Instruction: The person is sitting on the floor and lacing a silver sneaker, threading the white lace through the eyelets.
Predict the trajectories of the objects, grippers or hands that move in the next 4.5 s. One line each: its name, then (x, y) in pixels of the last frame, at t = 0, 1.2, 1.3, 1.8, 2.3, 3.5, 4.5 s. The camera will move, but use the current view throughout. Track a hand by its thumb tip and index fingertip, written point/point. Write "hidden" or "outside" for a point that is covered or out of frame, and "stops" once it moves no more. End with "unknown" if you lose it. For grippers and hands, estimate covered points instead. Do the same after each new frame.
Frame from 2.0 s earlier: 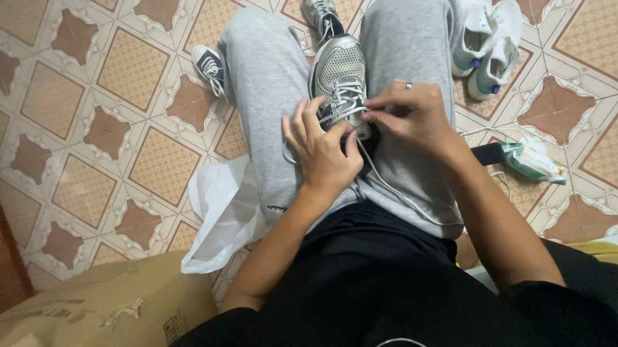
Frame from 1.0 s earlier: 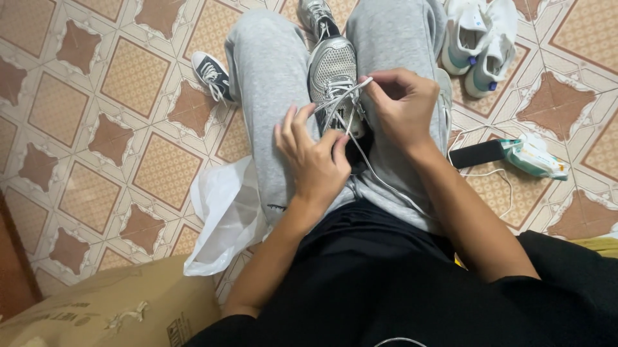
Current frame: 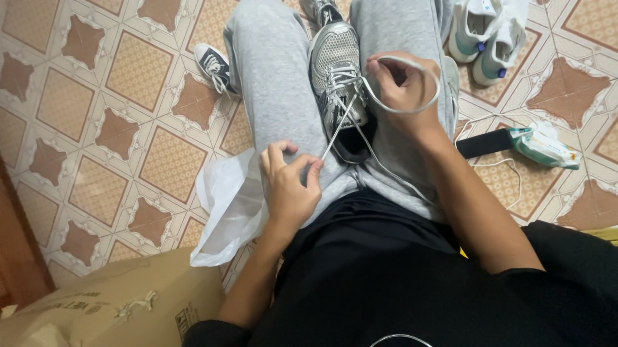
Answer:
white shoelace: (350, 104) (345, 110) (345, 111) (343, 114) (337, 123) (333, 124) (346, 108)
left hand: (319, 163)/(318, 168) (263, 231)/(264, 240) (251, 237)/(250, 247) (246, 243)/(244, 255) (187, 277)/(192, 284) (174, 287)/(180, 291) (338, 122)/(332, 119)
right hand: (373, 62)/(367, 62) (407, 56)/(394, 61) (407, 58)/(396, 60) (401, 69)/(398, 70) (377, 90)/(385, 84) (365, 90)/(360, 87) (368, 77)/(369, 86)

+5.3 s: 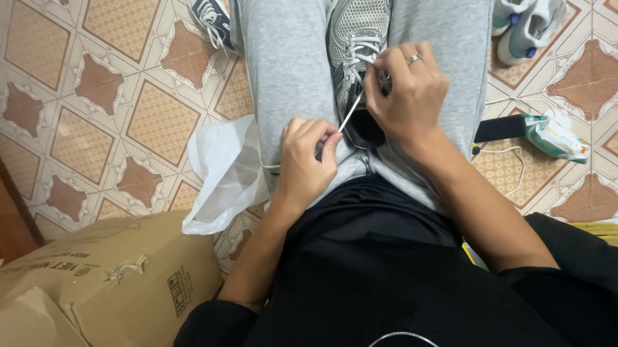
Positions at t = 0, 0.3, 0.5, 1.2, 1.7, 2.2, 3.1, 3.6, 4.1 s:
silver mesh sneaker: (358, 58) (358, 56) (357, 56) (362, 61) (369, 43) (366, 36) (382, 29) (383, 36) (397, 19)
white shoelace: (352, 109) (350, 113) (350, 112) (364, 112) (374, 61) (366, 53) (368, 58) (370, 63) (396, 47)
left hand: (335, 136)/(335, 142) (332, 145)/(331, 152) (332, 146)/(330, 152) (344, 186)/(337, 183) (369, 66)/(359, 47) (361, 58)/(363, 49) (358, 74)/(370, 44) (358, 72)/(371, 52) (374, 56)/(379, 22)
right hand: (378, 60)/(382, 71) (372, 62)/(382, 69) (372, 63)/(381, 70) (383, 102)/(396, 93) (389, 63)/(390, 57) (372, 52)/(371, 52) (374, 60)/(383, 45) (379, 56)/(391, 52) (390, 109)/(405, 95)

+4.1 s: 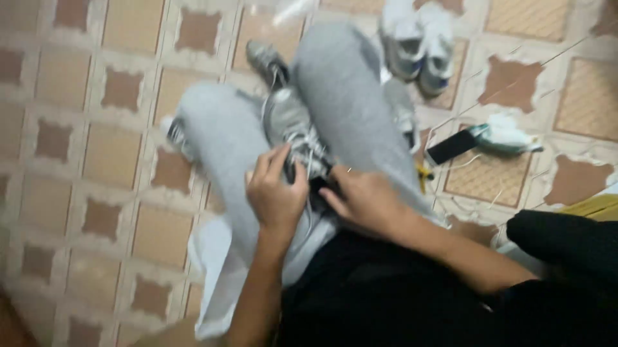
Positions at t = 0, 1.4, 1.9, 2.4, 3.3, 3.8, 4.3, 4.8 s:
silver mesh sneaker: (299, 140) (289, 164) stops
white shoelace: (309, 154) (323, 194) (328, 197) (311, 187) (297, 192) (301, 194) (298, 190) (300, 182)
left hand: (297, 164)/(289, 144) (331, 230)/(330, 225) (342, 212)/(352, 203) (291, 266)/(299, 255) (269, 314)/(292, 305) (274, 271)/(281, 258) (293, 252)/(285, 250) (296, 256)/(300, 263)
right hand: (326, 195)/(334, 181) (356, 217)/(350, 219) (409, 261)/(395, 264) (501, 82)/(496, 60) (293, 246)/(287, 244) (296, 246)/(295, 245) (290, 232)/(291, 235) (298, 221)/(298, 226)

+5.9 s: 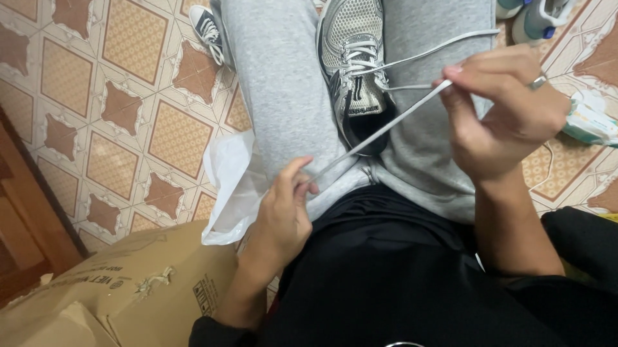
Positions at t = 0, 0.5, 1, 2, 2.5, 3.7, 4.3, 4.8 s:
white shoelace: (386, 127) (384, 122) (386, 130) (404, 78) (414, 74) (416, 57) (415, 75) (432, 85)
left hand: (304, 189)/(308, 159) (308, 182)/(297, 172) (304, 170)/(302, 164) (315, 103)/(316, 97) (311, 113)/(313, 111) (337, 82)/(337, 88) (345, 100)/(344, 97) (369, 149)/(378, 145)
right hand: (442, 69)/(447, 73) (442, 64)/(452, 69) (449, 78)/(459, 84) (532, 45)/(528, 44) unknown

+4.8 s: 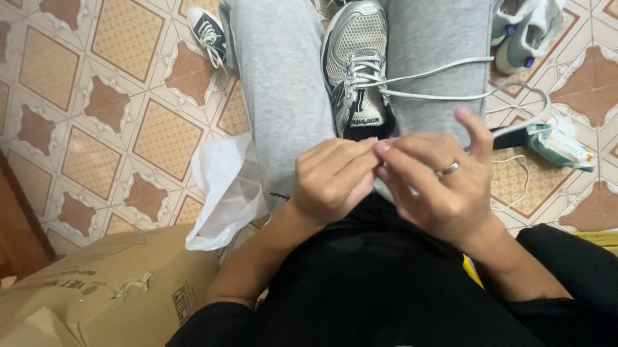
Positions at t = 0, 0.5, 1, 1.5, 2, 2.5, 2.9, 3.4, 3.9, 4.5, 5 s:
white shoelace: (435, 96) (433, 101) (429, 98) (430, 94) (404, 86) (387, 77) (372, 76) (372, 73) (371, 78) (368, 76) (335, 105)
left hand: (371, 154)/(380, 151) (381, 151)/(386, 147) (382, 145)/(372, 138) (355, 111)/(376, 135) (373, 120)/(378, 131) (372, 133)/(379, 131) (353, 122)/(381, 132) (358, 117)/(366, 129) (350, 108)/(346, 92) (338, 100)/(340, 98) (304, 108)/(306, 105)
right hand: (385, 153)/(381, 143) (393, 149)/(388, 143) (398, 139)/(399, 145) (391, 126)/(391, 121) (389, 104)/(391, 104) (378, 101)/(378, 102) (373, 96)/(378, 110) (365, 93)/(373, 108) (366, 96)/(372, 112) (364, 94)/(373, 111) (370, 98)/(375, 103)

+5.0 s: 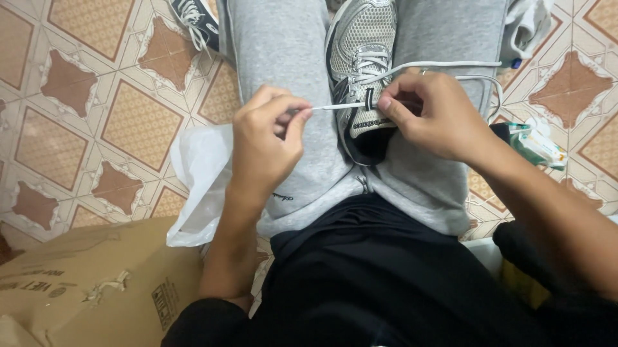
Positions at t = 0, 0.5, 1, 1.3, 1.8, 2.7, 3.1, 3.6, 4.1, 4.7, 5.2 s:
silver mesh sneaker: (363, 74) (366, 75) (368, 78) (368, 78) (368, 78) (370, 81) (367, 80) (372, 85) stops
white shoelace: (343, 106) (360, 107) (339, 107) (323, 110) (295, 126) (277, 143) (275, 145) (282, 142) (287, 134) (268, 150) (237, 204)
left hand: (310, 109)/(313, 106) (357, 111)/(348, 109) (299, 109)/(302, 115) (243, 118)/(249, 123) (118, 166)/(118, 179) outside/(11, 257) outside outside (6, 223)/(22, 229) outside/(14, 282) (80, 288)/(83, 289)
right hand: (379, 101)/(383, 106) (378, 109)/(380, 106) (391, 112)/(394, 117) (400, 115)/(406, 117) (389, 107)/(393, 114) (382, 94)/(397, 104) (379, 89)/(390, 100) (377, 102)/(387, 93) (389, 101)/(391, 94) (353, 145)/(363, 110) (281, 194)/(269, 186)

